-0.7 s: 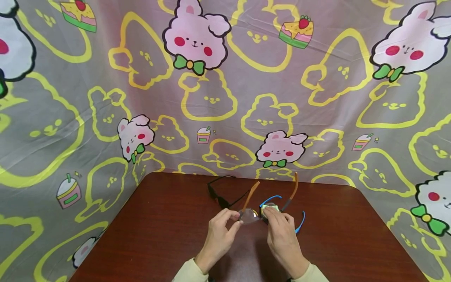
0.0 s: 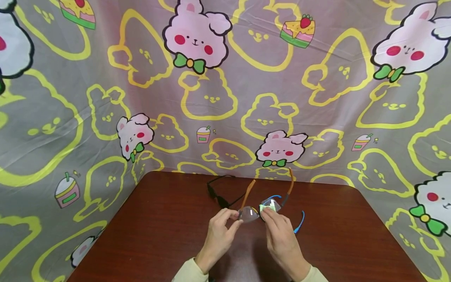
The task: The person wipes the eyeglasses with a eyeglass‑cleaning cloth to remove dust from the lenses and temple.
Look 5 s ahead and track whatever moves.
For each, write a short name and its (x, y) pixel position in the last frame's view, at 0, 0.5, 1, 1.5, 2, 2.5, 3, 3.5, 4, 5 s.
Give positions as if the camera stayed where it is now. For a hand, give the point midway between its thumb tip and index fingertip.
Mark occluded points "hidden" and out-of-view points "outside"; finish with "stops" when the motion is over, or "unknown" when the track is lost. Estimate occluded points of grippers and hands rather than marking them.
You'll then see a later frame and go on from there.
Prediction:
light green cleaning cloth: (267, 209) (269, 209) (272, 211) (275, 208) (272, 211) (267, 216) (264, 216) (260, 215) (259, 219) (257, 222)
right hand: (263, 218) (270, 221) (272, 218) (272, 213) (269, 214) (269, 217) (267, 219) (258, 221) (258, 226) (257, 228)

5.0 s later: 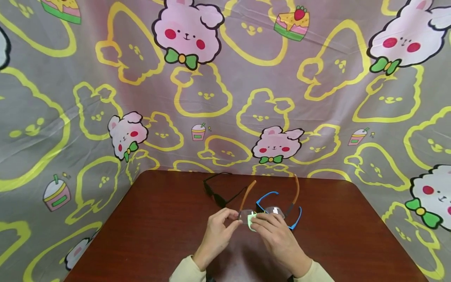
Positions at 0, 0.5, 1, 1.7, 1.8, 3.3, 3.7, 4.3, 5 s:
clear eyeglasses with orange temples: (260, 214) (262, 215) (263, 216) (265, 220) (265, 219) (264, 223) (264, 222) (263, 223) (259, 221)
light green cleaning cloth: (252, 221) (252, 223) (251, 223) (249, 225) (249, 225) (250, 227) (250, 226) (251, 228) (251, 231)
left hand: (241, 220) (243, 221) (244, 222) (246, 225) (246, 225) (246, 229) (246, 228) (245, 227) (241, 223)

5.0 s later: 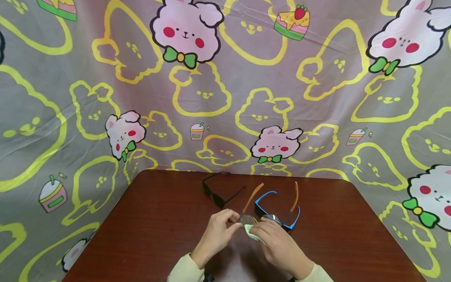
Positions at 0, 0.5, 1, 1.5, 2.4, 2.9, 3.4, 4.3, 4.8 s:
clear eyeglasses with orange temples: (259, 221) (250, 223) (245, 229) (241, 234) (241, 241) (239, 241) (238, 240) (240, 249) (238, 249)
light green cleaning cloth: (251, 231) (254, 227) (254, 228) (259, 222) (252, 214) (249, 214) (250, 214) (254, 222) (255, 222)
left hand: (241, 223) (236, 220) (235, 218) (237, 220) (244, 226) (243, 224) (244, 223) (248, 231) (246, 231)
right hand: (254, 234) (257, 229) (258, 228) (264, 221) (255, 217) (253, 223) (253, 224) stops

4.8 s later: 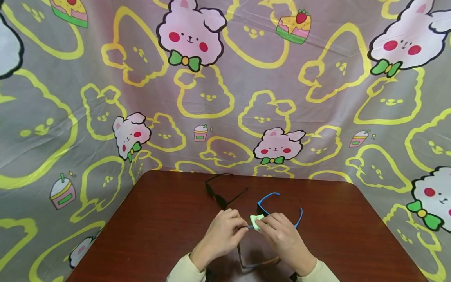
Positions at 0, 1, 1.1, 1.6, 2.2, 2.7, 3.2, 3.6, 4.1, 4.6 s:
clear eyeglasses with orange temples: (240, 248) (238, 245) (238, 245) (236, 245) (234, 244) (233, 245) (222, 235) (205, 223) (180, 212) (168, 205)
light green cleaning cloth: (256, 222) (266, 223) (267, 223) (269, 222) (273, 222) (275, 224) (283, 219) (287, 219) (286, 224) (282, 227)
left hand: (248, 231) (243, 228) (243, 228) (240, 225) (237, 224) (236, 225) (218, 215) (195, 204) (163, 197) (149, 196)
right hand: (256, 226) (265, 222) (266, 222) (269, 223) (274, 221) (276, 223) (286, 215) (292, 216) (292, 214) (289, 221)

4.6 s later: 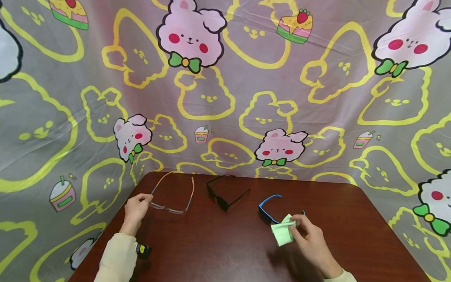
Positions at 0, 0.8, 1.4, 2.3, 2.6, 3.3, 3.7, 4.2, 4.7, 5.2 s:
light green cleaning cloth: (283, 231) (283, 233) (286, 234) (287, 237) (288, 237) (286, 243) (284, 249) (283, 250) stops
left hand: (149, 198) (149, 201) (146, 202) (145, 202) (148, 198) (200, 184) (204, 180) (208, 183) (208, 186) (205, 190)
right hand: (290, 225) (288, 229) (287, 227) (287, 231) (289, 231) (284, 239) (280, 244) (280, 246) stops

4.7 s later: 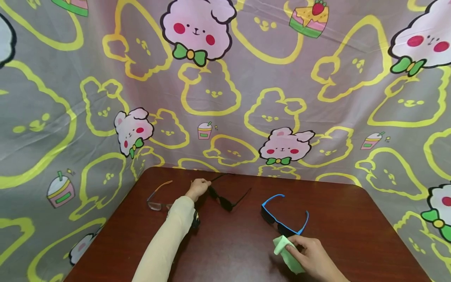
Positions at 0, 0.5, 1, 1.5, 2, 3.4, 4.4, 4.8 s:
light green cleaning cloth: (288, 252) (285, 253) (285, 255) (283, 257) (287, 252) (288, 236) (293, 234) (293, 235)
black sunglasses: (219, 197) (220, 203) (219, 203) (219, 199) (225, 201) (255, 224) (265, 228) (264, 228)
left hand: (210, 184) (207, 188) (204, 191) (207, 192) (211, 194) (232, 212) (237, 217) (238, 216)
right hand: (284, 247) (281, 248) (281, 250) (279, 251) (283, 245) (286, 221) (291, 218) (291, 220)

